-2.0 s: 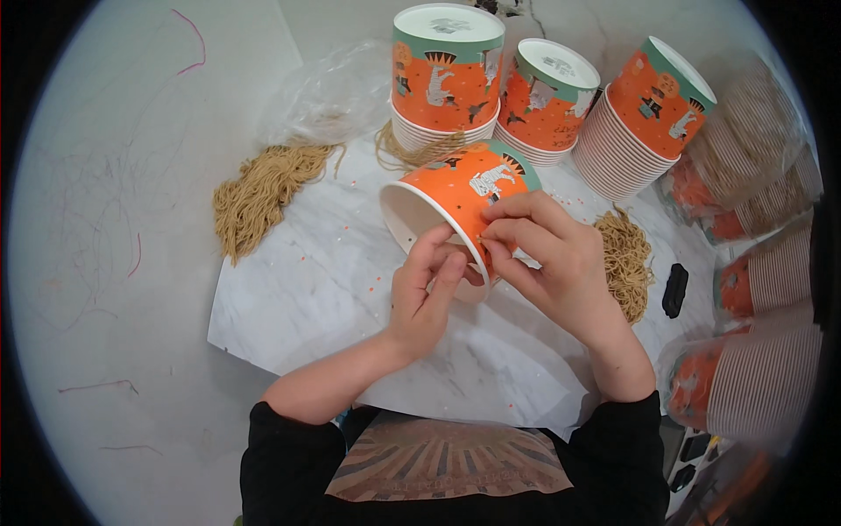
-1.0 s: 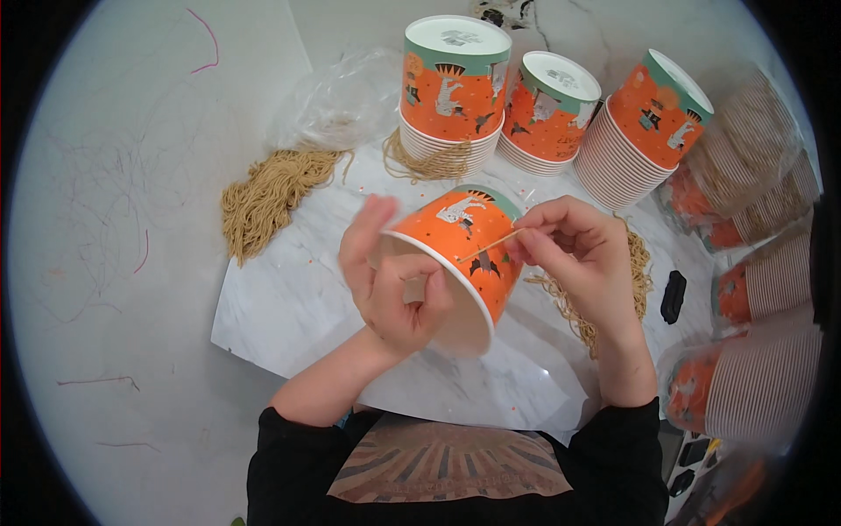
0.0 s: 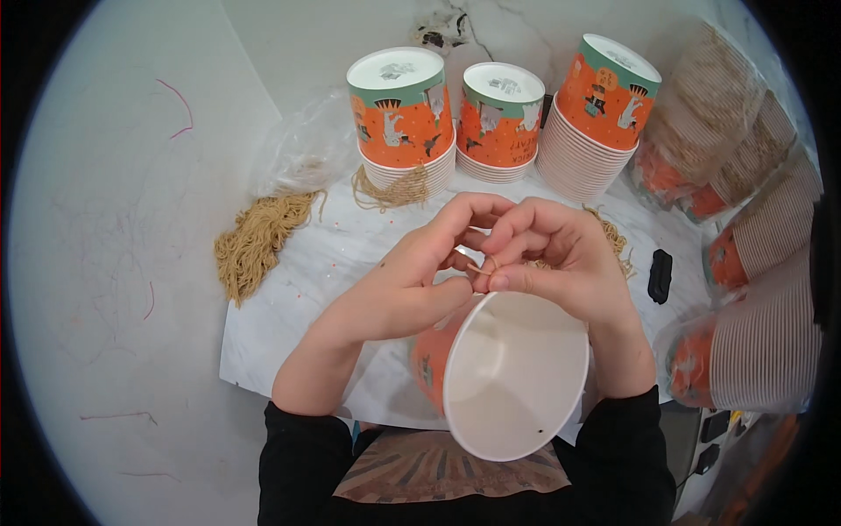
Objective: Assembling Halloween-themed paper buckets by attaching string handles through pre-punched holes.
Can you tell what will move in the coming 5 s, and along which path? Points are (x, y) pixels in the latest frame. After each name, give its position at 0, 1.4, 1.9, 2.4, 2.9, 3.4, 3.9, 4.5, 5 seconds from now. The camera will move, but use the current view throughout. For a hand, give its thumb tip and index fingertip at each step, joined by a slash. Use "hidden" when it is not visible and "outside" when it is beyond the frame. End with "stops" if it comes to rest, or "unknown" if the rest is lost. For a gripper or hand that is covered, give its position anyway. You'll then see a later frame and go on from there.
orange Halloween paper bucket: (506, 368) (471, 356) (472, 351) (473, 351) (476, 346) (475, 346) (475, 348) (477, 333) (484, 326)
tan twine handle string: (476, 271) (440, 258) (455, 257) (456, 257) (461, 257) (460, 255) (464, 252) (475, 236) (480, 224)
left hand: (472, 279)/(506, 206) (431, 280)/(423, 267) (447, 256)/(440, 251) (445, 257)/(451, 250) (457, 244)/(456, 253) (457, 240)/(455, 253) (456, 247)/(459, 242) (470, 227)/(470, 219) (471, 219)/(470, 209)
right hand: (495, 277)/(492, 249) (456, 263)/(460, 260) (475, 256)/(475, 249) (477, 262)/(478, 252) (474, 263)/(479, 247) (461, 265)/(471, 255) (471, 263)/(480, 251) (480, 234)/(486, 231) (484, 210)/(485, 214)

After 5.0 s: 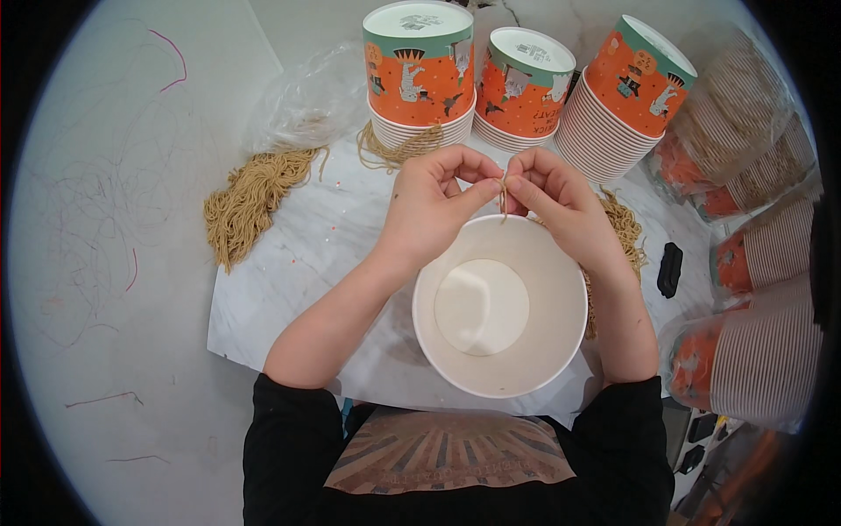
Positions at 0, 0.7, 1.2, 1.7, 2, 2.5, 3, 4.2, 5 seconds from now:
orange Halloween paper bucket: (499, 306) (498, 307) (499, 307) (498, 306) (498, 306) (497, 307) (494, 306) (484, 343) (484, 335)
tan twine handle string: (503, 195) (501, 198) (500, 199) (502, 199) (502, 206) (491, 206) (482, 208) (486, 225) (483, 217)
left hand: (493, 188)/(492, 177) (494, 193)/(492, 182) (489, 193)/(479, 181) (482, 203)/(481, 199) (489, 202)/(482, 202) (489, 193)/(484, 197) (471, 196)/(466, 197) (479, 199)/(472, 196) (470, 199)/(470, 185)
right hand: (510, 180)/(510, 184) (506, 185)/(503, 187) (504, 194)/(506, 194) (508, 195)/(506, 198) (506, 197)/(505, 200) (498, 214)/(506, 205) (510, 221)/(512, 212) (488, 209)/(487, 218) (487, 220)/(483, 223)

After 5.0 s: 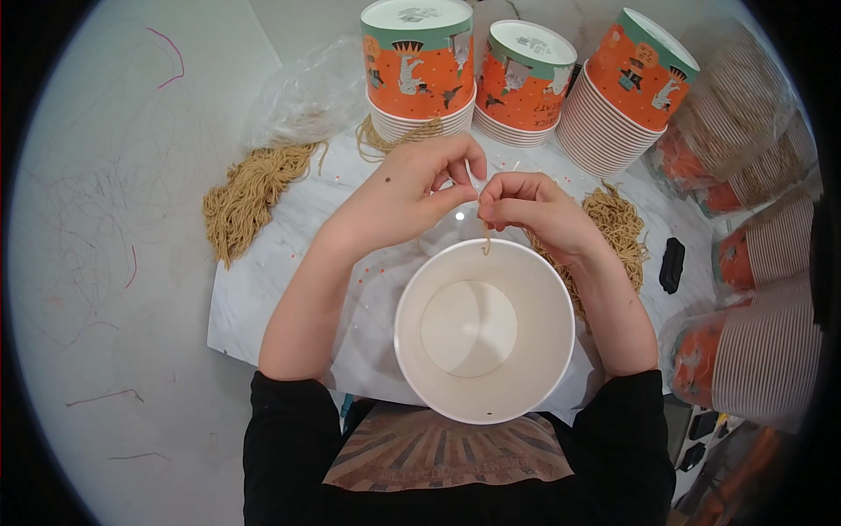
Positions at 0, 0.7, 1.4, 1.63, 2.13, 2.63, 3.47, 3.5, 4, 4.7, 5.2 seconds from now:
orange Halloween paper bucket: (484, 330) (487, 335) (484, 345) (478, 352) (484, 336) (439, 268) (440, 222) (440, 222) (440, 222) (481, 256) (483, 262)
tan twine handle string: (482, 210) (453, 208) (454, 215) (461, 234) (519, 185) (556, 159) (521, 222) (521, 220) (546, 223) (518, 237) (517, 245)
left hand: (469, 192)/(469, 178) (424, 183)/(415, 164) (432, 185)/(420, 169) (465, 193)/(459, 178) (473, 262)/(475, 233) (411, 194)/(411, 179) (514, 227)/(509, 228) (512, 227)/(506, 229) (488, 303)/(499, 266) (483, 267)/(507, 214) (484, 273)/(509, 217)
right hand: (486, 213)/(483, 216) (490, 237)/(482, 239) (486, 252)/(478, 256) (476, 223)/(443, 244) (546, 143)/(526, 150) (725, 141)/(725, 139) (535, 238)/(542, 243) (534, 237)/(541, 238) (558, 238)/(566, 229) (538, 249)/(550, 241) (534, 253)/(545, 245)

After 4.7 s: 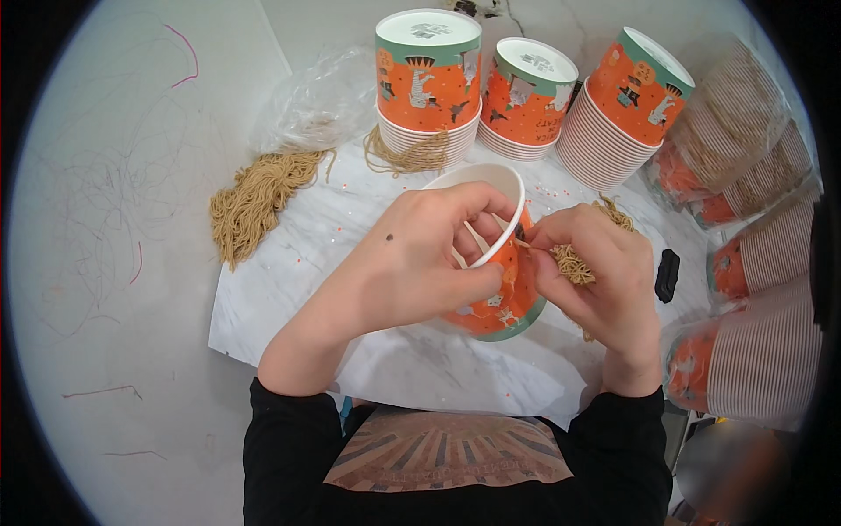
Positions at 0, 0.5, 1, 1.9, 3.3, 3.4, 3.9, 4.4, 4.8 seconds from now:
orange Halloween paper bucket: (489, 260) (491, 266) (474, 270) (486, 297) (498, 332) stops
tan twine handle string: (522, 245) (521, 252) (521, 233) (528, 210) (434, 275) (430, 281) (416, 314) (470, 225) (478, 222)
left hand: (489, 272)/(511, 223) (490, 278)/(513, 226) (498, 232)/(524, 221) (491, 233)/(496, 226) (478, 209)/(480, 179) (486, 210)/(480, 174) (464, 234)/(454, 222) (480, 239)/(472, 224) (494, 236)/(485, 226)
right hand: (541, 256)/(552, 248) (536, 259)/(547, 252) (531, 246)/(535, 234) (550, 236)/(548, 221) (501, 252)/(499, 243) (504, 249)/(501, 239) (507, 243)/(495, 235) (517, 232)/(515, 223) (513, 238)/(512, 224)

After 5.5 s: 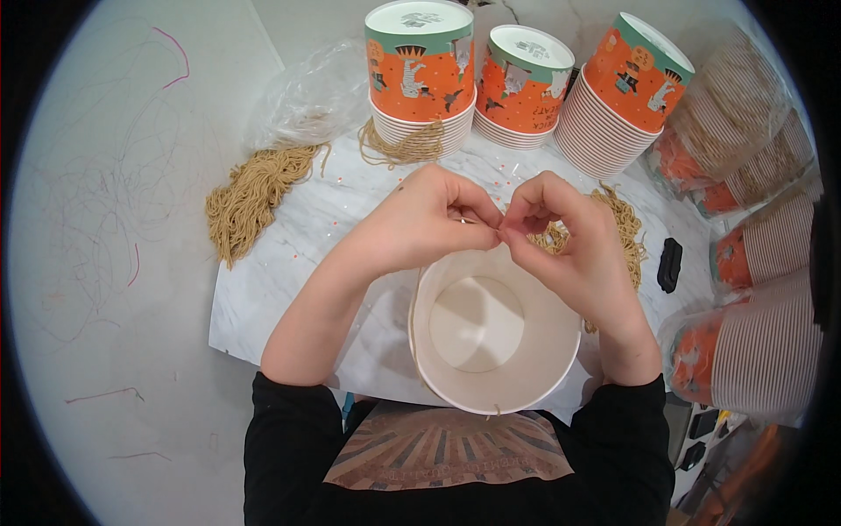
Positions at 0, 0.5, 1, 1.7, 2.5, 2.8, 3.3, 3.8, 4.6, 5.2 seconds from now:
orange Halloween paper bucket: (495, 325) (496, 324) (495, 322) (493, 319) (498, 305) (497, 302) stops
tan twine handle string: (467, 221) (421, 282) (422, 282) (421, 281) (421, 287) (428, 280) stops
left hand: (491, 241)/(495, 232) (486, 219)/(488, 219) (484, 216)/(486, 211) (482, 218)/(485, 210) (499, 197)/(497, 189) (496, 191)/(495, 182) (494, 194)/(491, 184) (493, 194)/(485, 182) (480, 204)/(483, 199) (484, 212)/(481, 195)
right hand: (514, 233)/(522, 215) (490, 248)/(513, 233) (503, 238)/(515, 228) (505, 242)/(519, 222) (519, 200)/(522, 191) (517, 191)/(519, 184) (511, 193)/(517, 190) (509, 204)/(513, 192) (509, 198)/(507, 196) (508, 198)/(505, 199)

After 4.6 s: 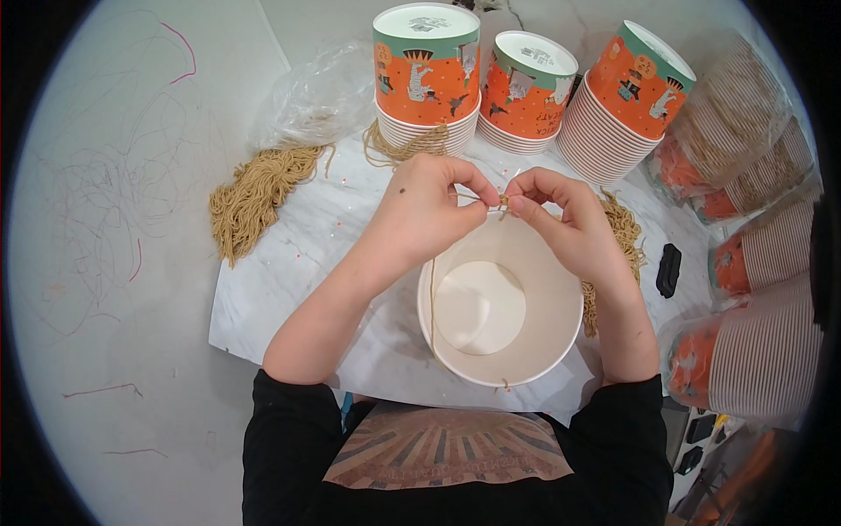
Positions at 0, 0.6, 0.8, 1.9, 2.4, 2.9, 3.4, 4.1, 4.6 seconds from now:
orange Halloween paper bucket: (499, 299) (499, 300) (498, 303) (496, 303) (496, 305) (495, 297) (497, 311) (493, 331) (493, 330)
tan twine handle string: (432, 279) (430, 284) (430, 285) (431, 280) (429, 280) (426, 279) (432, 286) (443, 300) (452, 303)
left hand: (484, 206)/(486, 202) (487, 215)/(484, 198) (486, 220)/(485, 203) (488, 208)/(483, 202) (489, 206)/(480, 205) (484, 205)/(472, 207) (485, 205)/(474, 211) (482, 205)/(470, 208) (488, 199)/(479, 199)
right hand: (512, 202)/(510, 199) (511, 201)/(508, 202) (510, 204)/(508, 205) (502, 218)/(506, 209) (502, 218)/(503, 210) (511, 212)/(520, 205) (517, 235)/(517, 227) (511, 235)/(510, 235) (497, 210)/(495, 217)

